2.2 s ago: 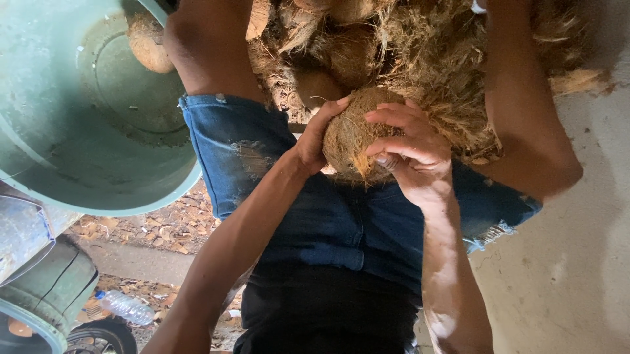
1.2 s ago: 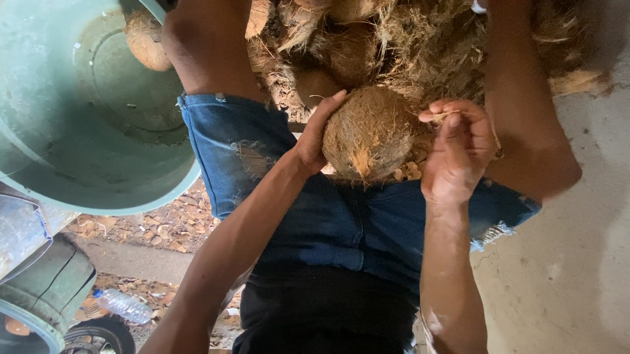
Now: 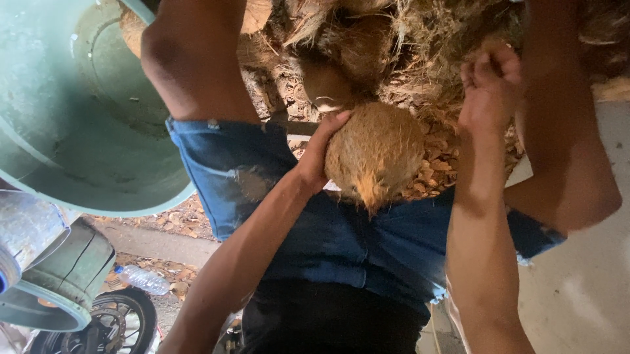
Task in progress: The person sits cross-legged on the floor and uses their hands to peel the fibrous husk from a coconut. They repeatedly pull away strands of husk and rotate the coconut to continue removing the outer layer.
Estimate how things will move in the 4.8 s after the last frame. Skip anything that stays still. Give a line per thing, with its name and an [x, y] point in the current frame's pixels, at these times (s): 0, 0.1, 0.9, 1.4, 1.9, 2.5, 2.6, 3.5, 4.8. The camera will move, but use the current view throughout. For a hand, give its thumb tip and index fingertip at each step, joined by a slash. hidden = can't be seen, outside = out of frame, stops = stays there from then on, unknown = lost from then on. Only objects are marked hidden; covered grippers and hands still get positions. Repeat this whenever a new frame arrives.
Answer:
brown fibrous coconut: [374, 151] [374, 153] [368, 146] [370, 154] [374, 183] [377, 206] [377, 208] [364, 204] [365, 199]
thin strand of husk fiber: [498, 49] [500, 39] [448, 15] hidden hidden hidden hidden hidden hidden
left hand: [348, 113]/[374, 116] [347, 114]/[375, 118] [341, 110]/[368, 114] [350, 116]/[377, 119] [375, 142]/[380, 140] [389, 173]/[388, 166] [389, 173]/[388, 166] [386, 185]/[391, 158] [385, 180]/[389, 157]
right hand: [477, 56]/[487, 47] [466, 48]/[476, 40] [445, 19]/[452, 13] [470, 36]/[469, 30] [429, 149]/[393, 138] [419, 182]/[393, 167] [418, 186]/[392, 170] [390, 237]/[387, 225] [376, 257]/[372, 252]

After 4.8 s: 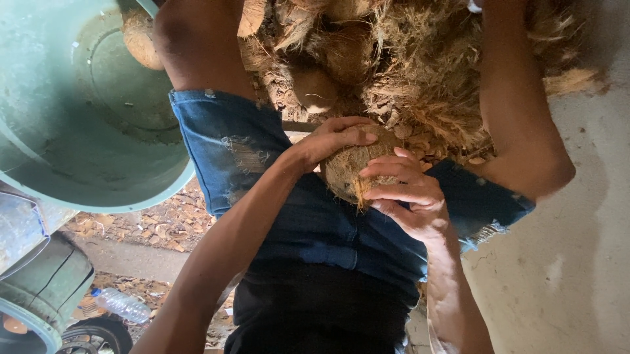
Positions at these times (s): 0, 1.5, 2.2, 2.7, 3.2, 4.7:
strip of husk fibers: hidden hidden [365, 182] [372, 177] [394, 163] [471, 9]
right hand: [369, 202]/[365, 197] [365, 206]/[360, 182] [371, 169]/[365, 172] [384, 159]/[374, 166] [419, 147]/[402, 152] [474, 7]/[477, 9]

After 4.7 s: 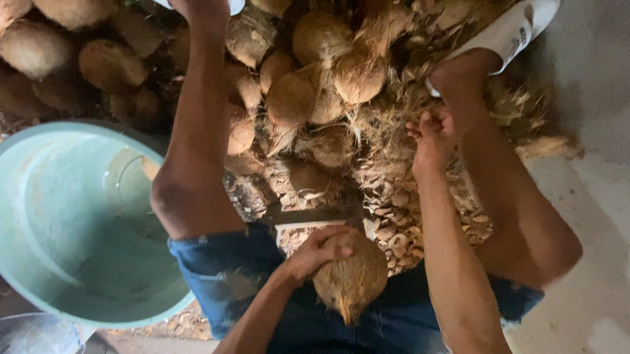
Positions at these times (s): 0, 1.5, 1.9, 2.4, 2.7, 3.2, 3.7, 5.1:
pointed tuft of husk fibers: [346, 309] [346, 309] [346, 309] [344, 308] [345, 306] [342, 300] [349, 287] [379, 234]
left hand: [358, 252]/[357, 229] [357, 252]/[358, 232] [354, 259]/[356, 232] [347, 249]/[354, 231] [345, 249]/[357, 237] [347, 249]/[358, 234] [347, 244]/[356, 231] [355, 249]/[358, 228]
right hand: [428, 114]/[430, 116] [404, 130]/[400, 128] [377, 272]/[367, 241] [339, 316]/[325, 300] [335, 316]/[325, 301] [331, 306]/[326, 300] [336, 293]/[334, 291] [374, 247]/[370, 242]

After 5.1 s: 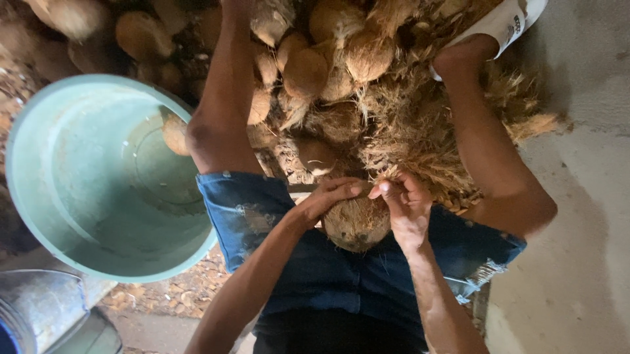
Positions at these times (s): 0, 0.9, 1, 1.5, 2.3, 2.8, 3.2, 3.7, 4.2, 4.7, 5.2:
brown fibrous coconut: [355, 216] [358, 219] [358, 217] [357, 218] [356, 211] [354, 216] [351, 197] [350, 192] [343, 194] [343, 195] [363, 205]
pointed tuft of husk fibers: [387, 177] [412, 104] [410, 105] [403, 97] hidden hidden hidden hidden hidden hidden hidden
left hand: [365, 189]/[367, 179] [356, 193]/[363, 187] [356, 190]/[364, 185] [355, 190]/[360, 186] [355, 188]/[362, 186] [360, 186]/[359, 187] [334, 160]/[352, 170] [308, 163]/[344, 158] [303, 165]/[338, 159] [303, 167]/[336, 161] [315, 176]/[341, 176]
right hand: [383, 181]/[380, 179] [411, 96]/[407, 104] [409, 100]/[405, 105] [400, 93]/[400, 92] [390, 97]/[391, 98] [389, 113]/[385, 118] [418, 188]/[384, 155] [356, 242]/[403, 161] [390, 207]/[392, 187] [402, 196]/[398, 194] [435, 193]/[419, 198]

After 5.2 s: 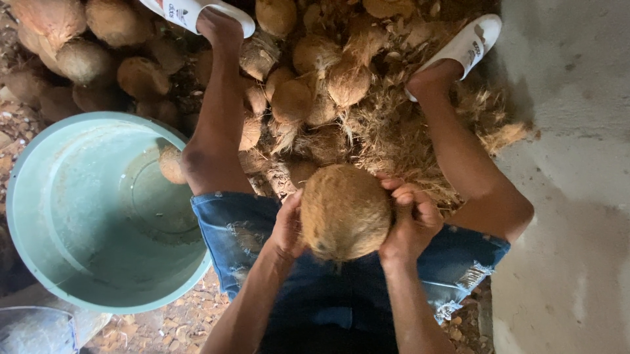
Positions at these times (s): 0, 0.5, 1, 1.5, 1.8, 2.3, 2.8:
brown fibrous coconut: [345, 212] [339, 219] [336, 216] [337, 220] [337, 223] [339, 227] [337, 232]
left hand: [301, 189]/[326, 190] [299, 182]/[327, 177] [298, 178]/[327, 173] [304, 188]/[327, 181] [299, 187]/[327, 180] [305, 190]/[332, 187] [305, 193]/[332, 188]
right hand: [405, 191]/[393, 199] [378, 203]/[370, 196] [353, 214]/[358, 183] [347, 210]/[373, 210] [358, 201]/[376, 218] [367, 198]/[385, 226] [379, 191]/[392, 218]

